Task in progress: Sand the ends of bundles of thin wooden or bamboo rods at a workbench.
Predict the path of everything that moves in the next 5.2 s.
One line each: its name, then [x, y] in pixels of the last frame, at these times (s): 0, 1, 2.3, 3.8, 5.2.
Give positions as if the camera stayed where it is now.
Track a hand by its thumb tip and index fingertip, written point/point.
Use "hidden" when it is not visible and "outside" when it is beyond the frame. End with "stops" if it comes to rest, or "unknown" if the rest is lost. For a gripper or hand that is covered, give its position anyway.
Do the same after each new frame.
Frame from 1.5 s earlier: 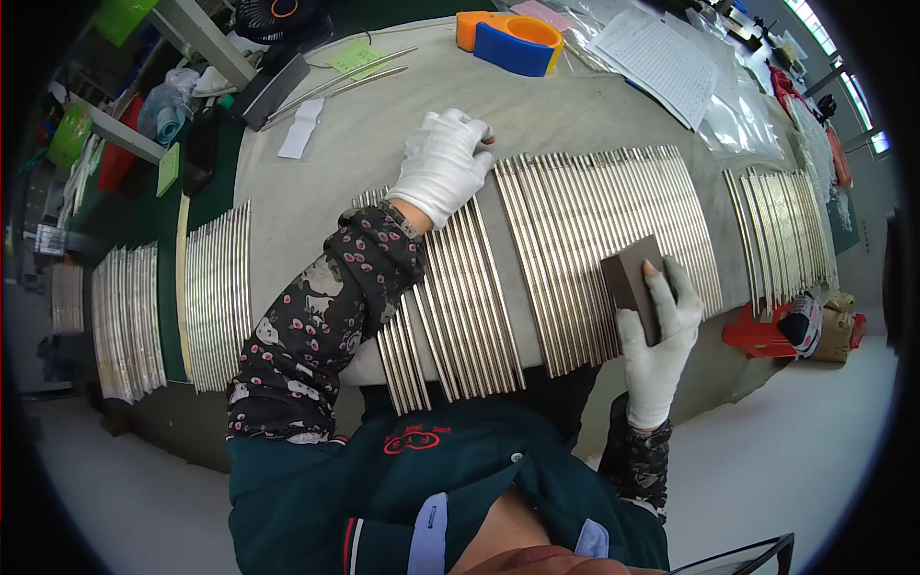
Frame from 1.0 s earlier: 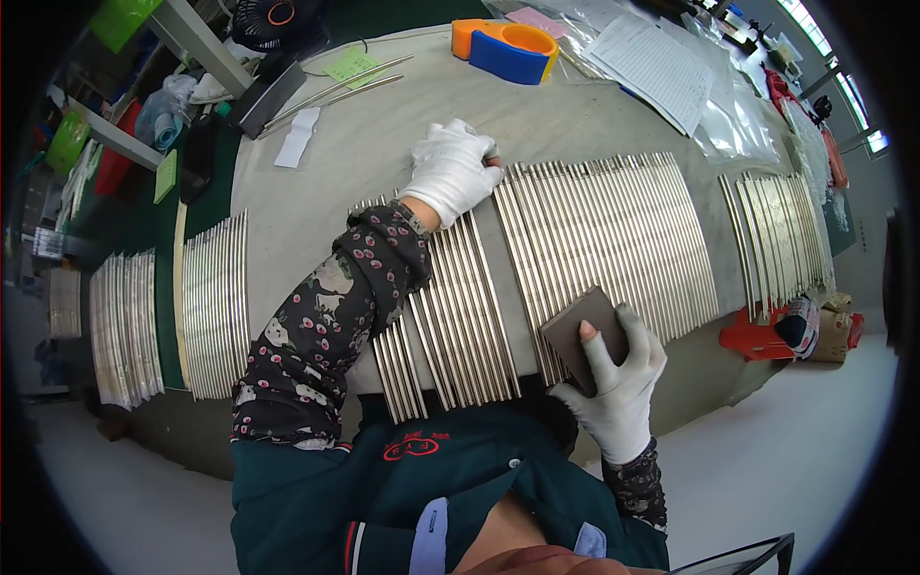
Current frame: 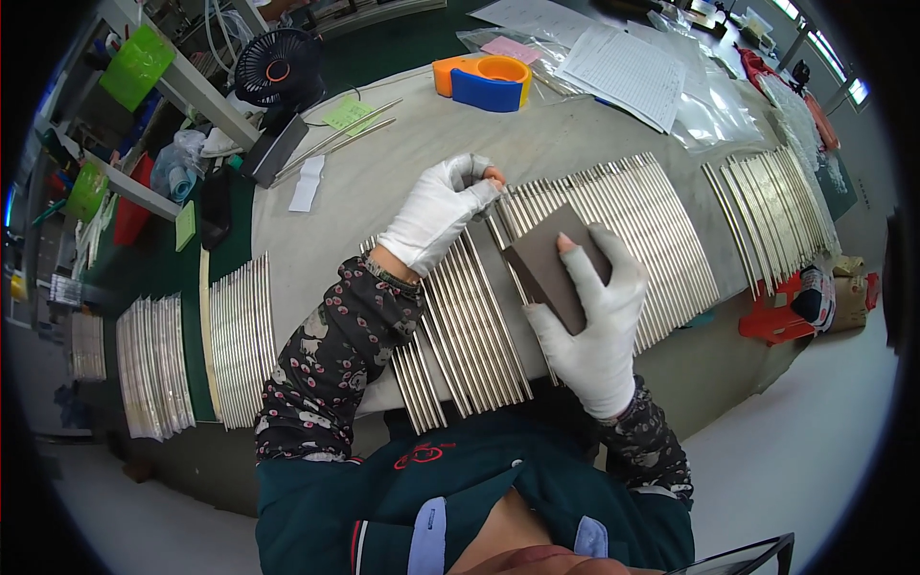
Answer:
brown sanding block: [555, 263] [574, 224] [557, 299] [565, 211] [617, 242]
row of shiny metal rods: [454, 331] [454, 331] [454, 331] [454, 331] [457, 308]
left hand: [500, 183]/[501, 183] [500, 191]/[499, 188] [502, 195]/[487, 192] [506, 177]/[503, 180] [538, 375]/[567, 303]
right hand: [534, 310]/[561, 243] [567, 256]/[587, 211] [543, 342]/[554, 286] [547, 246]/[569, 200] [609, 273]/[623, 227]

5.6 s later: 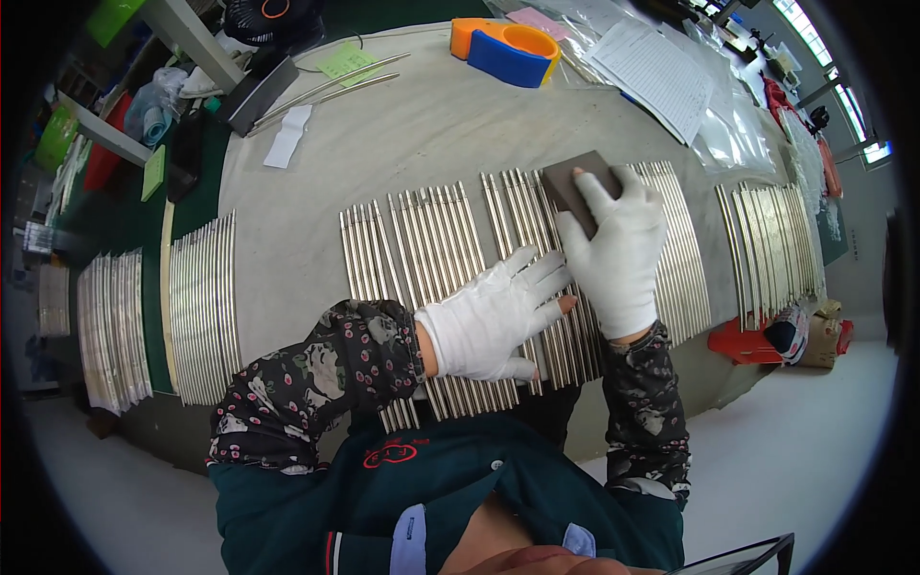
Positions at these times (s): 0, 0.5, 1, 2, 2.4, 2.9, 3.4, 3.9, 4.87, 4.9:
brown sanding block: [581, 188] [636, 247] [611, 341] [608, 337] [629, 321] [613, 230] [609, 227] [618, 236] [616, 270] [594, 273]
row of shiny metal rods: [446, 295] [445, 295] [465, 314] stops
left hand: [532, 372]/[566, 300] [523, 373]/[558, 300] [504, 183]/[503, 156] [519, 153]/[518, 141] [521, 154]/[517, 149] [527, 159]/[523, 149] [521, 158]/[519, 150] [522, 158]/[518, 150] [512, 163]/[506, 154] [512, 161]/[506, 152]
right hand: [573, 215]/[586, 172] [625, 274]/[647, 229] [575, 397]/[620, 326] [574, 377]/[620, 324] [595, 359]/[645, 309] [583, 259]/[617, 215] [592, 252]/[620, 212] [596, 264]/[626, 222] [568, 310]/[596, 262] [570, 312]/[600, 263]

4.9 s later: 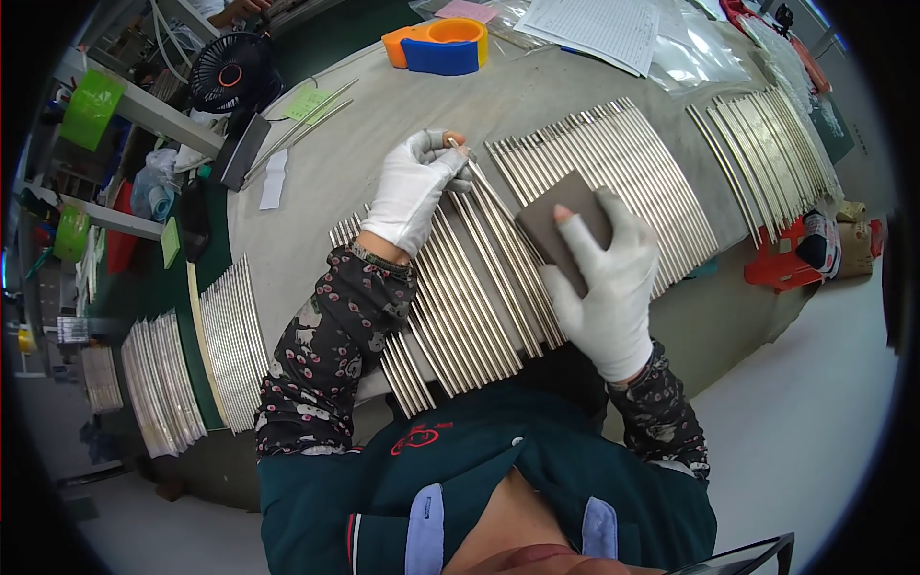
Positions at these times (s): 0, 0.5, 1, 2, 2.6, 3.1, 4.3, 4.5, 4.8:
brown sanding block: [563, 224] [559, 252] [557, 250] [607, 246] [514, 218] [503, 188] [646, 241] [641, 242] [639, 239]
row of shiny metal rods: [457, 296] [457, 296] [457, 296] [457, 296] [457, 296] [457, 296] [452, 273] [447, 275] [442, 275]
left hand: [462, 146]/[459, 140] [462, 147]/[458, 141] [460, 147]/[456, 142] [457, 147]/[458, 140] [463, 154]/[461, 148] [465, 146]/[470, 144] [531, 348]/[564, 273] [510, 363]/[548, 281] [530, 367]/[569, 287]
right hand: [554, 269]/[563, 213] [553, 295]/[556, 242] [548, 293]/[551, 240] [594, 286]/[607, 235] [519, 268]/[511, 208] [500, 239]/[501, 184] [640, 277]/[655, 223] [635, 279]/[649, 224] [634, 275]/[648, 220]

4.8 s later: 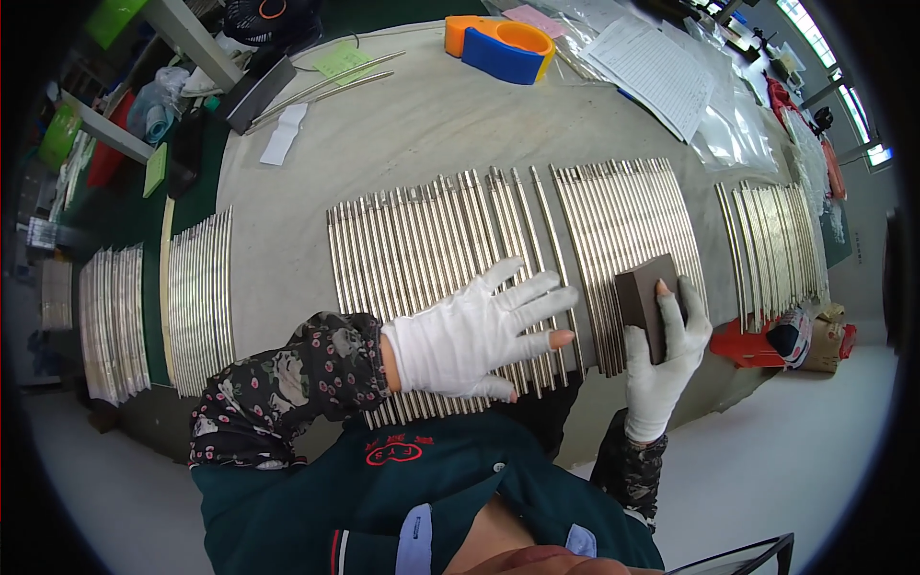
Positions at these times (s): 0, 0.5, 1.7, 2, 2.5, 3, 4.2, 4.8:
brown sanding block: [647, 302] [653, 304] [621, 308] [629, 315] [558, 312] [433, 354] [415, 361] [409, 228]
row of shiny metal rods: [448, 287] [432, 294] [426, 299] [421, 301] [419, 300] [412, 311] stops
left hand: [509, 398]/[569, 330] [508, 404]/[552, 347] [490, 439]/[536, 403] [482, 440]/[533, 391] [458, 427]/[483, 359] [335, 194]/[337, 177] [344, 179]/[346, 174] [333, 185]/[335, 176]
right hand: [632, 333]/[662, 287] [639, 338]/[666, 290] [609, 343]/[634, 292] [617, 349]/[641, 298] [552, 352]/[564, 295] [434, 419]/[421, 349] [425, 410]/[398, 363] [395, 273]/[413, 203]

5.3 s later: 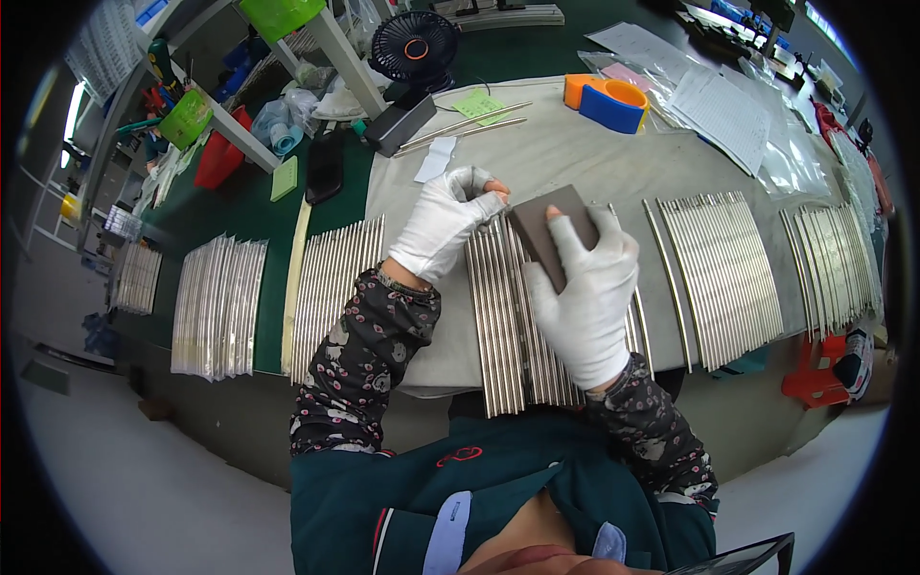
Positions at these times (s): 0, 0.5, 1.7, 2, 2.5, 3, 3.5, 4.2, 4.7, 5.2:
brown sanding block: [553, 230] [553, 226] [533, 234] [577, 221] [616, 243] [652, 294] [718, 303] [758, 305] [756, 288] [586, 220]
left hand: [503, 198]/[502, 193] [506, 192]/[504, 186] [506, 194]/[503, 191] [506, 196]/[503, 193] [515, 202]/[509, 201] [541, 342]/[554, 266] [543, 432]/[569, 371] [602, 413]/[638, 352] [597, 389]/[641, 331] [599, 383]/[607, 342]
right hand: [534, 270]/[558, 213] [535, 267]/[554, 212] [519, 280]/[537, 219] [559, 253]/[578, 200] [604, 279]/[624, 224] [638, 335]/[659, 275] [700, 338]/[730, 286] [742, 332]/[770, 291] [744, 314]/[770, 274] [584, 247]/[590, 203]

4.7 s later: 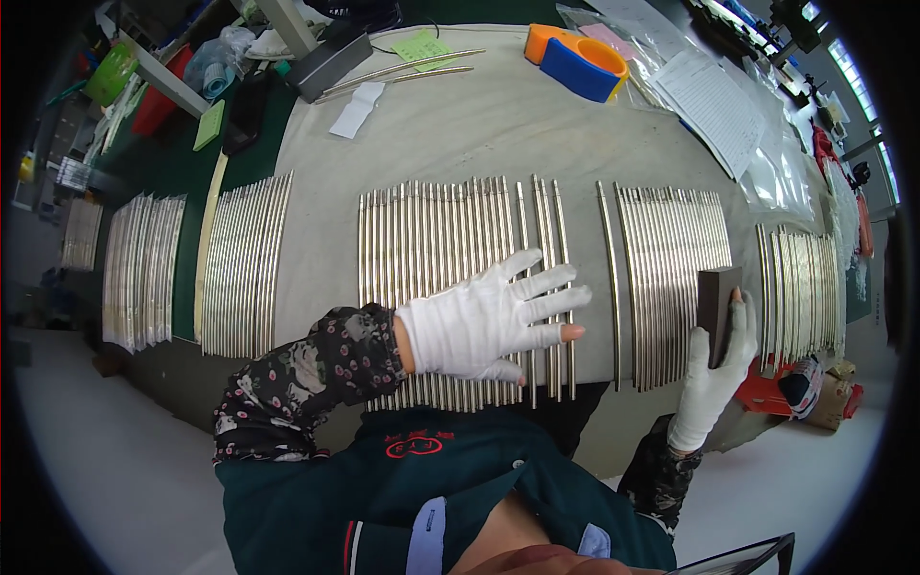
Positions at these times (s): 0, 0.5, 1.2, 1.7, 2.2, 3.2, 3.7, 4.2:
brown sanding block: [717, 309] [527, 194] [582, 188] [549, 190] [459, 200] [561, 176] [510, 178] [470, 189]
row of shiny metal rods: [466, 290] [461, 292] [467, 290] [478, 295] [485, 295] [504, 294] [512, 296] [494, 293]
left hand: [516, 386]/[574, 331] [521, 377]/[537, 331] [544, 369]/[571, 314] [549, 359]/[589, 307] [572, 360]/[599, 316] [562, 366]/[598, 319] [589, 359]/[624, 312] [607, 355]/[624, 290]
right hand: [697, 334]/[737, 298] [521, 225]/[536, 175] [549, 212]/[567, 166] [542, 220]/[560, 174] [485, 228]/[498, 175] [524, 196]/[543, 152] [506, 211]/[519, 162] [494, 214]/[498, 162]

